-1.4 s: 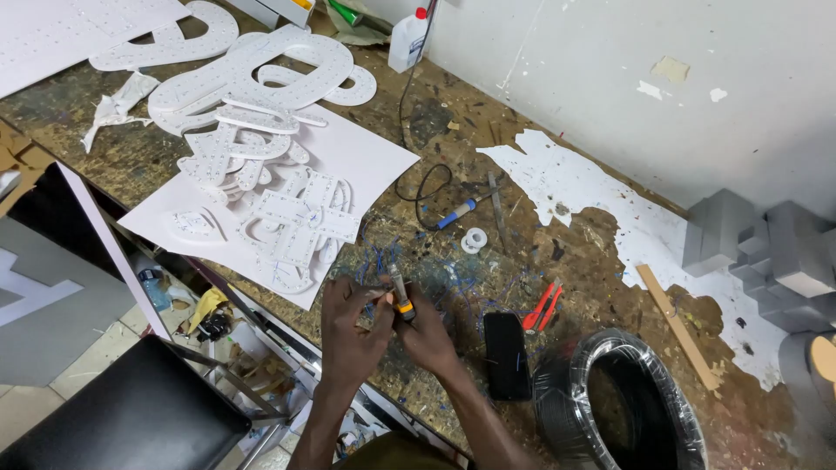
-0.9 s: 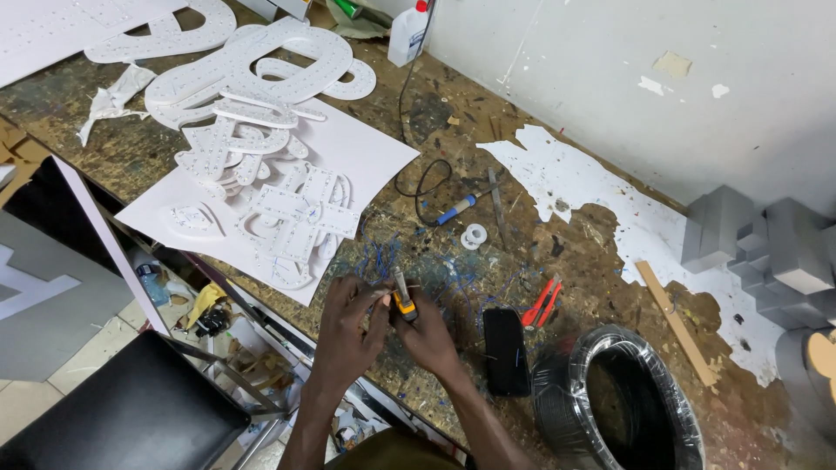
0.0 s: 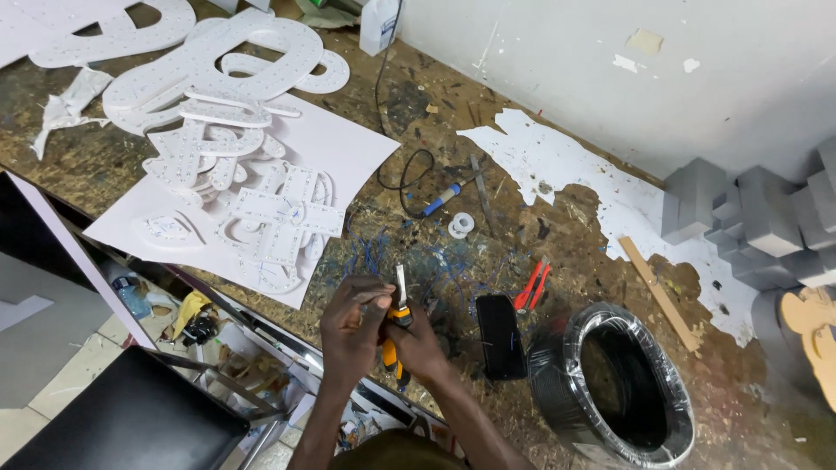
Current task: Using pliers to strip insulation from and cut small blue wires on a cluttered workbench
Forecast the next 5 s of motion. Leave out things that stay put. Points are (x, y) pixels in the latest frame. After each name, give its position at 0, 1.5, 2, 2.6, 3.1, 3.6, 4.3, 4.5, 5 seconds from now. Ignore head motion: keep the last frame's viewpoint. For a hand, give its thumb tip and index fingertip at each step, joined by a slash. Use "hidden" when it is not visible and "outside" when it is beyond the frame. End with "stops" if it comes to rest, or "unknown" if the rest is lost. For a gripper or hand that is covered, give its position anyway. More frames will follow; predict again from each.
yellow and black pliers: (400, 315) (497, 339) (490, 349) (482, 363) (491, 352) (516, 356) (523, 344) (514, 327) (473, 303)
short brown wire: (375, 292) (631, 347) (552, 335) (473, 322) hidden hidden hidden hidden hidden
short brown wire: hidden hidden hidden hidden hidden (460, 291) (470, 268) (470, 274) (457, 305)
left hand: (386, 298)/(392, 289) (642, 332)/(644, 344) (591, 307)/(599, 287) (461, 312)/(465, 310) (387, 271)/(411, 269) (438, 296)/(441, 290) (440, 261)/(442, 257) (428, 261)/(434, 257) (456, 311)/(462, 300)
right hand: (381, 324)/(377, 332) (526, 350)/(519, 342) (510, 341)/(509, 327) (468, 348)/(470, 345) (476, 340)/(472, 335) (496, 350)/(497, 330) (502, 341)/(499, 324) (492, 329)/(491, 305) (451, 294)/(461, 275)

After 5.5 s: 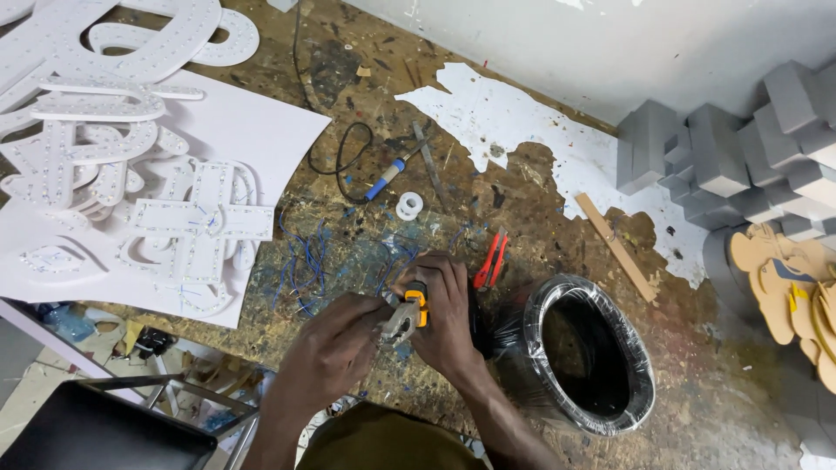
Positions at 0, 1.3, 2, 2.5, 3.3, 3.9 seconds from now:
yellow and black pliers: (411, 309) (362, 312) (429, 363) (420, 354) (360, 344) (377, 329)
short brown wire: (387, 313) (94, 299) (405, 350) (393, 357) (317, 319) (325, 297)
left hand: (388, 331)/(392, 315) (185, 309)/(214, 310) (390, 371)/(401, 373) (365, 355)/(373, 377) (328, 337)/(340, 332) (344, 326)/(361, 327)
right hand: (391, 291)/(401, 281) (343, 304)/(355, 298) (408, 381)/(391, 362) (399, 367)/(390, 352) (336, 351)/(330, 347) (345, 333)/(341, 322)

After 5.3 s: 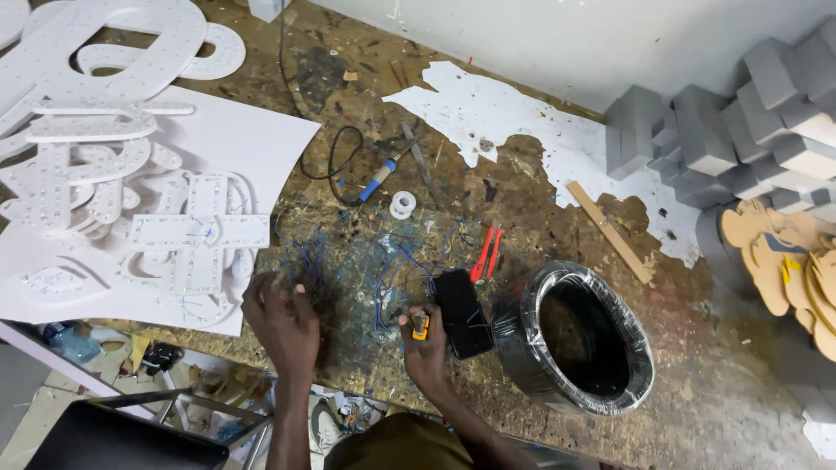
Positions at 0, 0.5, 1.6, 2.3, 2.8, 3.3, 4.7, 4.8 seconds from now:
yellow and black pliers: (419, 326) (434, 329) (415, 327) (429, 315) (416, 304) (415, 309) (400, 328) (405, 330)
left hand: (296, 287)/(282, 273) (367, 275)/(375, 278) (383, 315)/(385, 312) (372, 295)/(377, 291) (401, 320)/(407, 301) (397, 326)/(400, 308) (374, 320)/(383, 314) (377, 325)/(389, 317)
right hand: (402, 317)/(410, 312) (412, 320)/(418, 311) (386, 313)/(388, 314) (407, 302)/(397, 297) (402, 296)/(403, 284) (407, 295)/(413, 282) (376, 337)/(372, 317) (380, 337)/(387, 313)

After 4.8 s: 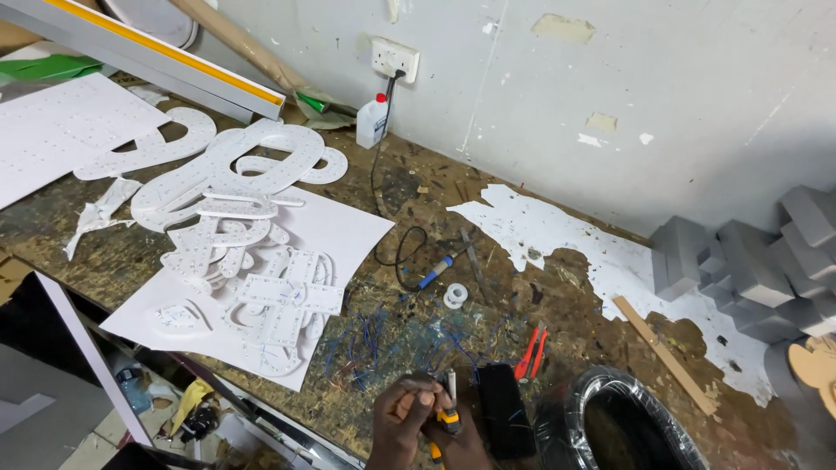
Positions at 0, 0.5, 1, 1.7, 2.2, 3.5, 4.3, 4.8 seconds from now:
yellow and black pliers: (448, 415) (449, 406) (494, 404) (514, 417) (460, 406) (465, 393) (438, 405) (474, 407)
short brown wire: (432, 373) (442, 361) (395, 330) (443, 368) (461, 364) (448, 358) (420, 355) (385, 337)
left hand: (428, 391)/(439, 388) (440, 367)/(455, 380) (384, 335)/(404, 336) (426, 374)/(441, 376) (434, 373)/(445, 371) (446, 362)/(448, 382) (412, 359)/(428, 370) (388, 342)/(401, 351)
right hand: (424, 416)/(432, 396) (432, 402)/(417, 393) (486, 387)/(494, 392) (508, 399)/(486, 389) (439, 412)/(447, 381) (443, 400)/(444, 396) (415, 403)/(420, 394) (447, 402)/(465, 402)

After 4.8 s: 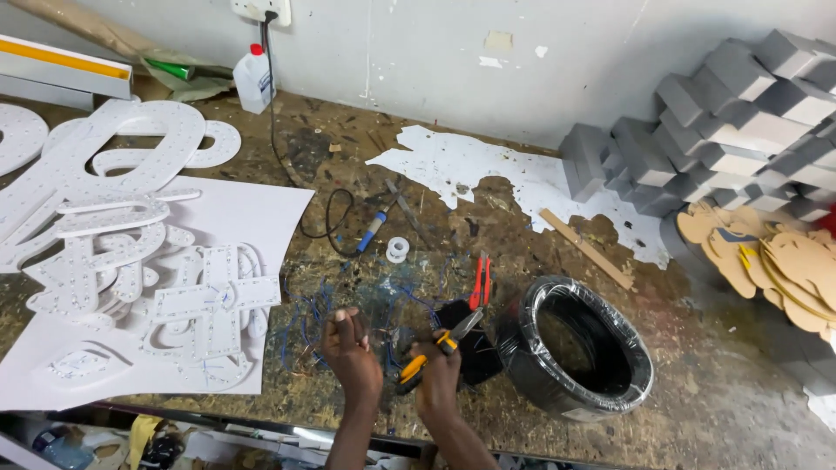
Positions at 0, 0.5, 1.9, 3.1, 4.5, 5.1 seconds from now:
yellow and black pliers: (440, 346) (448, 343) (441, 317) (442, 351) (448, 336) (436, 338)
short blue wire: hidden hidden (425, 299) (425, 349) (396, 292) (411, 295)
left hand: (341, 313)/(358, 318) (325, 309)/(304, 295) (434, 309)/(439, 300) (428, 358)/(424, 361) (400, 306)/(414, 308) (392, 310)/(401, 323)
right hand: (414, 350)/(431, 345) (426, 344)/(432, 338) (421, 320)/(415, 325) (424, 339)/(431, 334) (426, 343)/(429, 341) (420, 350)/(411, 330)

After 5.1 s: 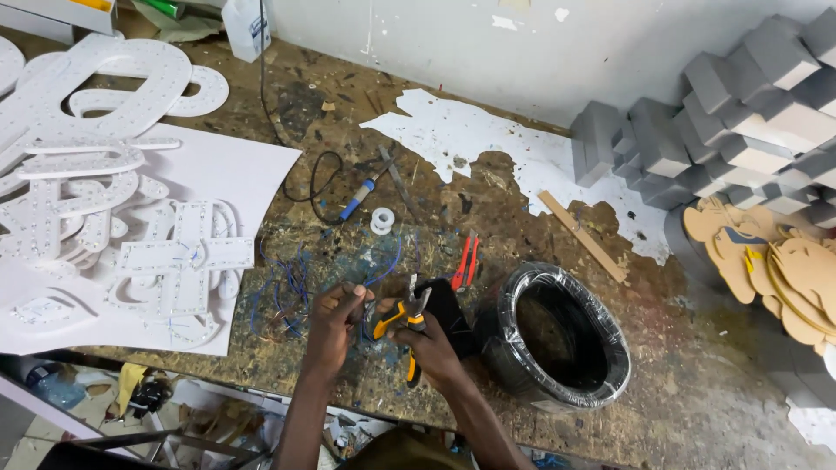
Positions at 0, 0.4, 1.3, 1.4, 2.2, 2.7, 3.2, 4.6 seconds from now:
yellow and black pliers: (408, 320) (408, 321) (397, 327) (396, 329) (395, 332) (383, 340) (395, 333) (511, 318)
short blue wire: (383, 274) (385, 300) (368, 318) (366, 317) (371, 317) (332, 296) (322, 264) hidden
left hand: (361, 288)/(370, 302) (364, 310)/(371, 321) (352, 319)/(349, 336) (352, 319)/(349, 337) (362, 334)/(364, 356) (346, 320)/(350, 331) (337, 286)/(347, 298) (451, 279)/(456, 276)
right hand: (390, 331)/(383, 309) (390, 332)/(390, 313) (373, 335)/(364, 330) (371, 336)/(360, 328) (368, 336)/(367, 341) (361, 363)/(372, 348) (373, 341)/(376, 335) (490, 324)/(491, 282)

